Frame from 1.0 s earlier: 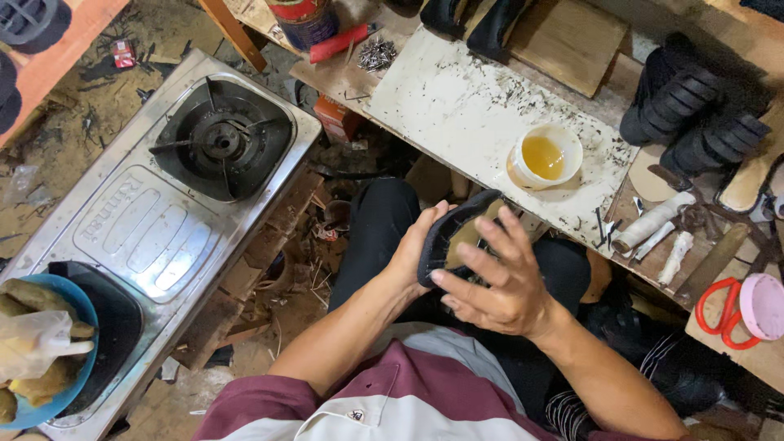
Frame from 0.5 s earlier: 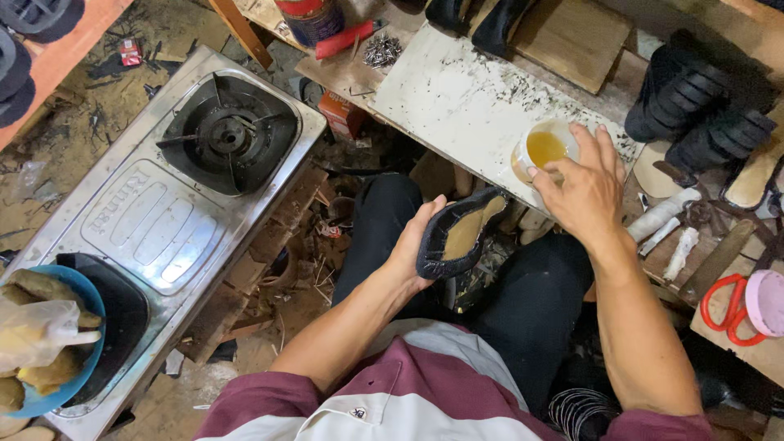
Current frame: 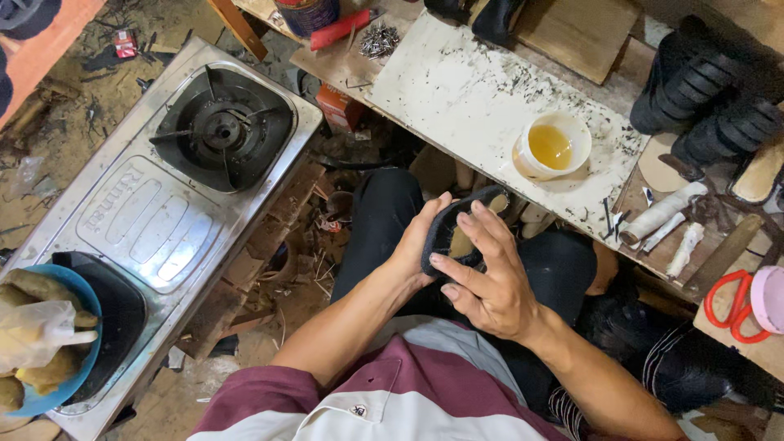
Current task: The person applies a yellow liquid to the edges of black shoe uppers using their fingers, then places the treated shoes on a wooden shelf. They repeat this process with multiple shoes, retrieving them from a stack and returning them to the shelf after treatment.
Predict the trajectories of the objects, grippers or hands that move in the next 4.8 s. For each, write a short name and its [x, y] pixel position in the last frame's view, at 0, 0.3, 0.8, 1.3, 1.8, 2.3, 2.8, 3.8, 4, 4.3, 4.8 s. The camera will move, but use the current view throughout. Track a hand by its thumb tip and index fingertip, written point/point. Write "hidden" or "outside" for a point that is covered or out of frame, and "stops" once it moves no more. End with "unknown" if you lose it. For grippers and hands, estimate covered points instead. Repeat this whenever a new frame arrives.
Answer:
black shoe upper with tan insole: [456, 230] [459, 230] [461, 226] [462, 232] [466, 236] [474, 232] [479, 248] [453, 251] [438, 239] [427, 205] [404, 219]
left hand: [443, 195]/[469, 207] [445, 197]/[469, 209] [447, 196]/[474, 189] [455, 204]/[474, 184] [452, 214]/[462, 190] [449, 233]/[463, 192] [432, 256]/[472, 211] [402, 233]/[454, 215] [351, 198]/[454, 206] [380, 221]/[418, 201] [374, 186]/[413, 189]
right hand: [447, 283]/[437, 260] [446, 284]/[435, 266] [450, 296]/[442, 279] [458, 291]/[448, 273] [467, 280]/[459, 260] [475, 269]/[469, 248] [517, 238]/[516, 216] [524, 243]/[534, 211] [510, 271]/[548, 186] [484, 269]/[534, 194] [520, 178]/[546, 156]

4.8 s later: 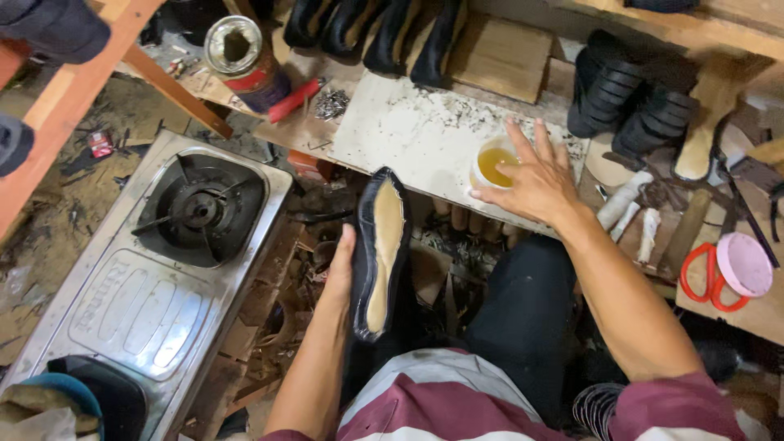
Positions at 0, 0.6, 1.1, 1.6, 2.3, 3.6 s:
black shoe upper with tan insole: [381, 254] [418, 264] [418, 255] [428, 243] [451, 208] outside
left hand: [346, 228]/[384, 223] [390, 227]/[427, 217] [397, 221]/[429, 214] [401, 211]/[430, 216] [427, 192]/[421, 158] outside
right hand: [478, 194]/[498, 170] [454, 249]/[437, 229] [437, 260]/[431, 222] [432, 311]/[425, 280] [463, 312]/[517, 244] outside

